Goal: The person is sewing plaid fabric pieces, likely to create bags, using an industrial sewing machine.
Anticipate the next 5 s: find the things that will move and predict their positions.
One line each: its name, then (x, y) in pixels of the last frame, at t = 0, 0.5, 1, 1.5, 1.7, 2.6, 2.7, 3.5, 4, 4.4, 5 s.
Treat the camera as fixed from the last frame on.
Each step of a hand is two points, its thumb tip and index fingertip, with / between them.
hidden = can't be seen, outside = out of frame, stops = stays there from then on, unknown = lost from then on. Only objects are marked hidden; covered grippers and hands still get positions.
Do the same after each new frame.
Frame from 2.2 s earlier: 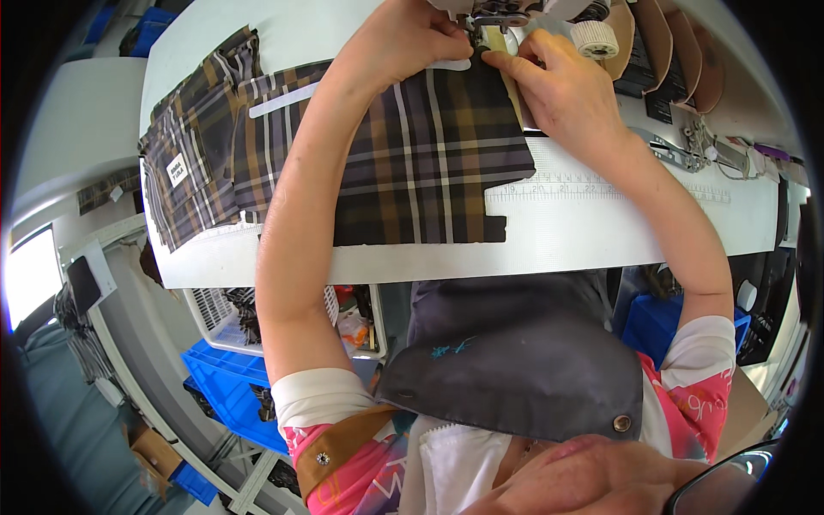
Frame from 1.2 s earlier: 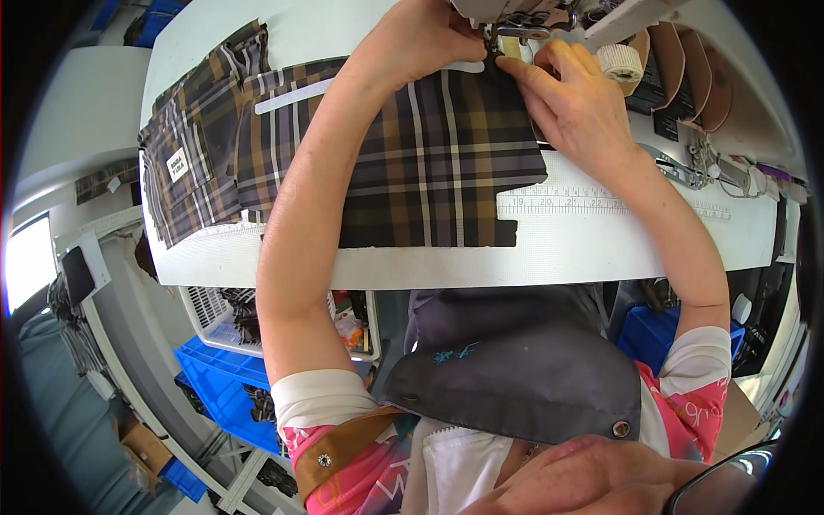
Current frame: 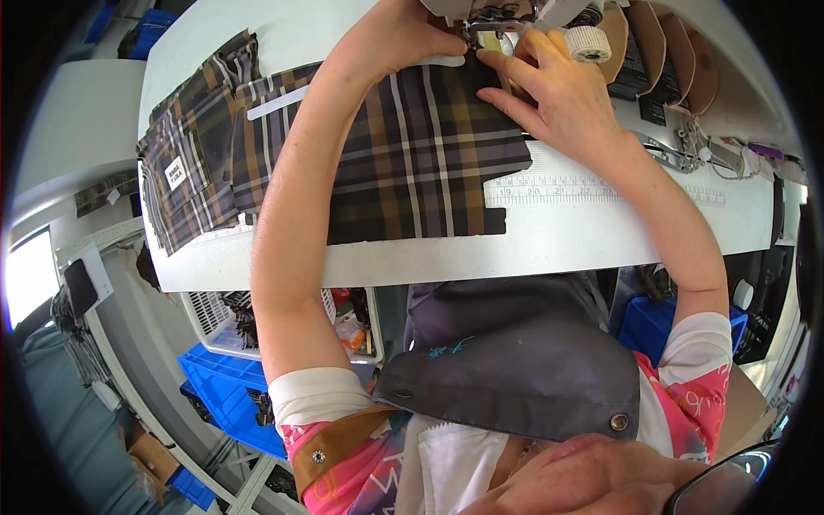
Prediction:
plaid fabric piece with white strip: (384, 149) (382, 147) (379, 148) (377, 139) (396, 134) (355, 124) stops
black printed care labels: hidden hidden hidden hidden hidden (623, 59) (628, 65) (598, 115) (585, 130) (548, 152) (543, 163)
left hand: (459, 45)/(458, 22) (464, 54)/(457, 13) (456, 58)/(436, 30) (441, 39)/(431, 0) (446, 72)/(406, 24) (523, 156)/(528, 120) (580, 147)/(581, 129) (595, 102)/(608, 107) (575, 116)/(593, 114) (535, 161)/(534, 145) (527, 161)/(522, 141)
right hand: (487, 94)/(489, 56) (501, 80)/(496, 54) (519, 86)/(491, 71) (506, 77)/(488, 61) (514, 79)/(499, 61) (636, 78)/(642, 73) (647, 77)/(651, 69) (692, 102)/(691, 89) (612, 177)/(624, 146) (596, 158)/(593, 147) (599, 155)/(587, 144)

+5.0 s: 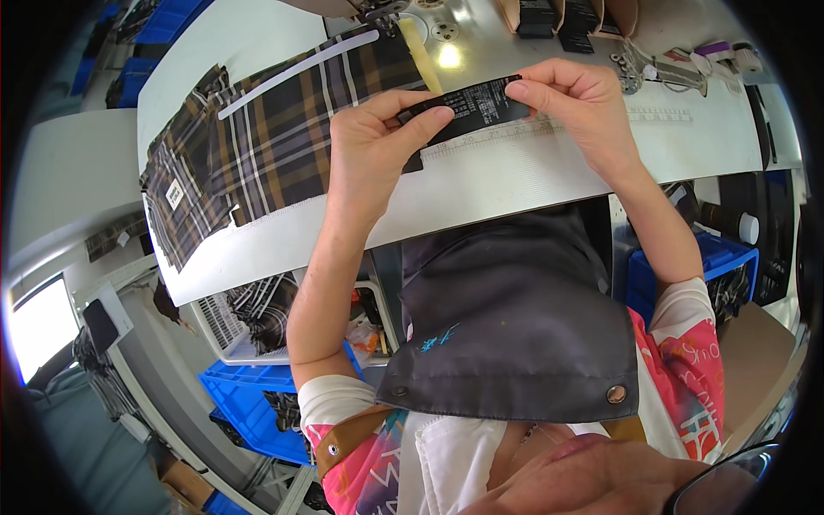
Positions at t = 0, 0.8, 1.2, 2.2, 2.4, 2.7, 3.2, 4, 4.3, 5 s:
plaid fabric piece with white strip: (312, 126) (312, 126) (312, 126) (315, 134) (309, 121) (328, 125) (324, 139) stops
black printed care labels: (463, 111) (463, 111) (413, 96) (428, 237) (432, 192) (364, 58) (376, 81) stops
left hand: (446, 111)/(442, 98) (444, 111)/(443, 97) (388, 85)/(390, 77) (412, 232)/(410, 223) (422, 185)/(422, 174) (336, 57)/(344, 52) (367, 69)/(368, 67) stops
right hand: (513, 88)/(503, 84) (511, 93)/(502, 88) (487, 99)/(482, 96) (419, 140)/(420, 139) (389, 91)/(375, 81) (408, 201)/(373, 154) (438, 238)/(388, 170) (455, 172)/(429, 146) (467, 52)/(440, 41) (460, 74)/(421, 60)

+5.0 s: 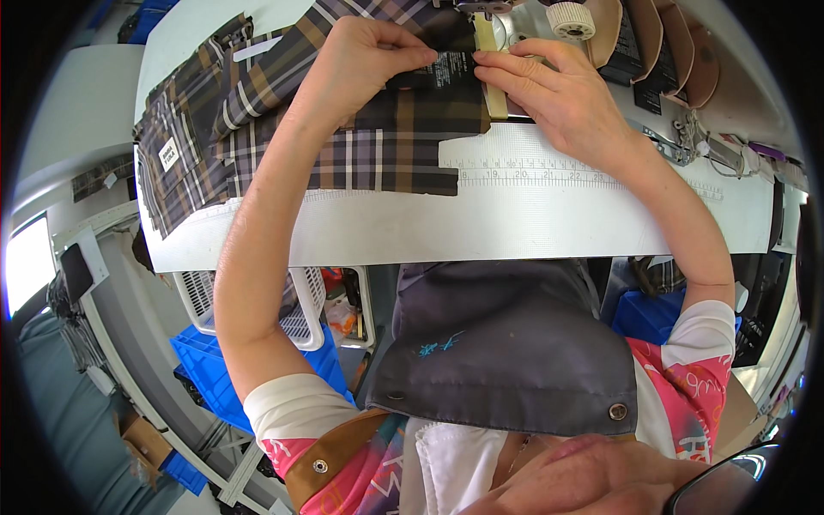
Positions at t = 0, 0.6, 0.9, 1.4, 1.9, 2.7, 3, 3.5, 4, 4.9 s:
plaid fabric piece with white strip: (355, 125) (355, 125) (349, 109) (363, 103) (328, 111) (329, 111) (330, 110) (336, 111) (339, 112) (340, 119)
left hand: (427, 57)/(424, 55) (430, 56)/(423, 55) (408, 18)/outside (389, 64)/(406, 39) (418, 96)/(441, 57) (416, 104)/(452, 72) (422, 107)/(455, 78) (433, 108)/(454, 82) (436, 116)/(454, 98) (418, 150)/(424, 121)
right hand: (523, 93)/(488, 67) (523, 97)/(481, 74) (523, 94)/(486, 76) (518, 95)/(482, 75) (512, 94)/(487, 77) (512, 92)/(482, 75) (513, 92)/(482, 75) (519, 77)/(489, 51) (510, 88)/(475, 71) (489, 110)/(484, 72)

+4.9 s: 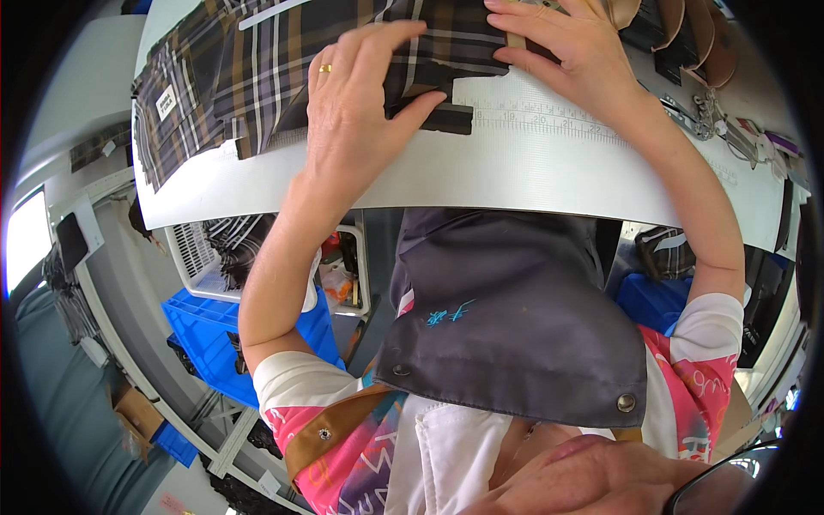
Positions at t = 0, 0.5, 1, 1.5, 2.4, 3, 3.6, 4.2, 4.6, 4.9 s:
left hand: (429, 90)/(437, 59) (400, 137)/(425, 131) (349, 60)/(361, 41) (247, 35)/(239, 22) (437, 105)/(439, 93) (435, 157)/(443, 140) (360, 128)/(377, 105) (385, 124)/(397, 118) (385, 131)/(398, 126) (386, 129)/(396, 127)

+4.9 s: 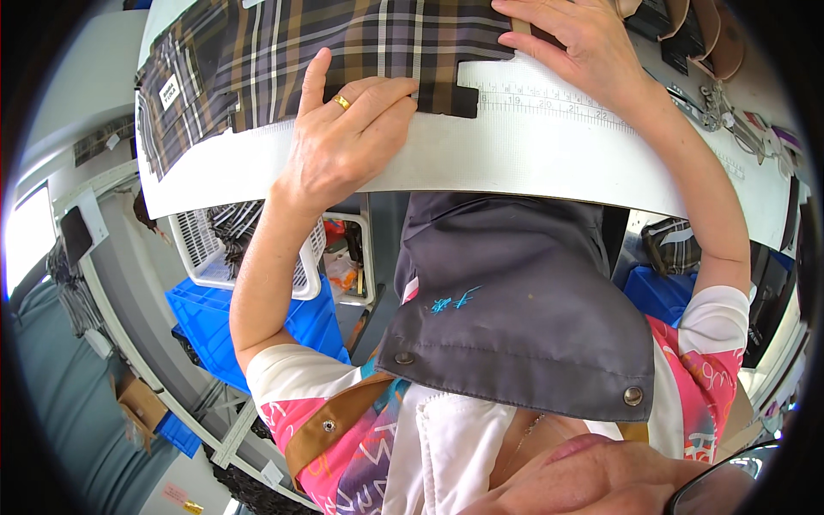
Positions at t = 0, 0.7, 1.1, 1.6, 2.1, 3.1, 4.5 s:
plaid fabric piece with white strip: (368, 39) (367, 35) (359, 37) (350, 31) (347, 11) outside (402, 102)
left hand: (392, 112)/(402, 109) (444, 98)/(462, 85) (461, 67)/(479, 55) (462, 66)/(488, 48) (458, 44)/(489, 29) outside (448, 58)/(453, 15)
right hand: (510, 44)/(506, 4) (510, 43)/(507, 7) (513, 46)/(510, 9) (517, 42)/(502, 6) (518, 33)/outside (560, 19)/outside (545, 37)/(518, 14)

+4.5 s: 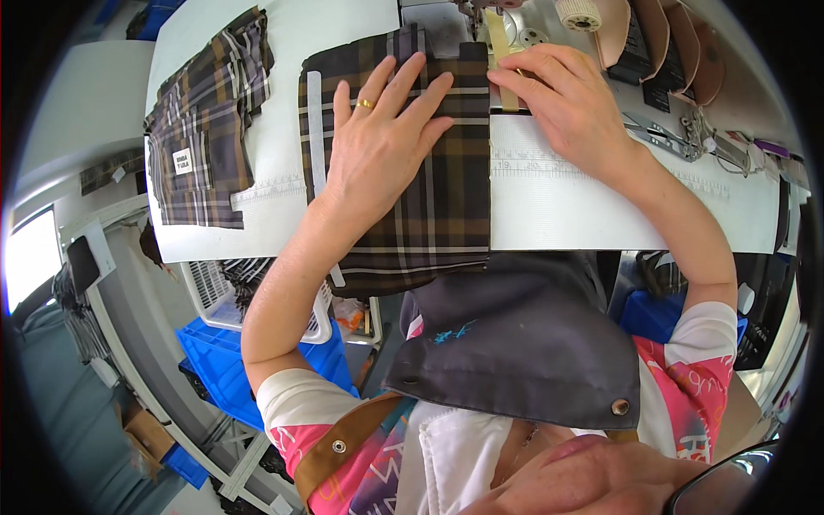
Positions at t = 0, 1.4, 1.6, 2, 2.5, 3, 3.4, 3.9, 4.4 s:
plaid fabric piece with white strip: (402, 167) (416, 162) (416, 170) (415, 175) (415, 184) (417, 185) (417, 188) (414, 160) (414, 161)
left hand: (442, 122)/(444, 79) (466, 68)/(473, 42) (430, 181)/(436, 147) (454, 258)/(463, 239) (463, 255)/(477, 252) (472, 259)/(484, 254) (469, 254)/(486, 253) (479, 269)/(491, 254) (472, 168)/(484, 119)
right hand: (530, 94)/(504, 74) (533, 74)/(515, 45) (573, 210)/(560, 195) (530, 239)/(500, 244) (502, 257)/(493, 251) (500, 258)/(490, 261) (507, 261)/(494, 276) (523, 279)/(516, 264) (523, 272)/(521, 266)

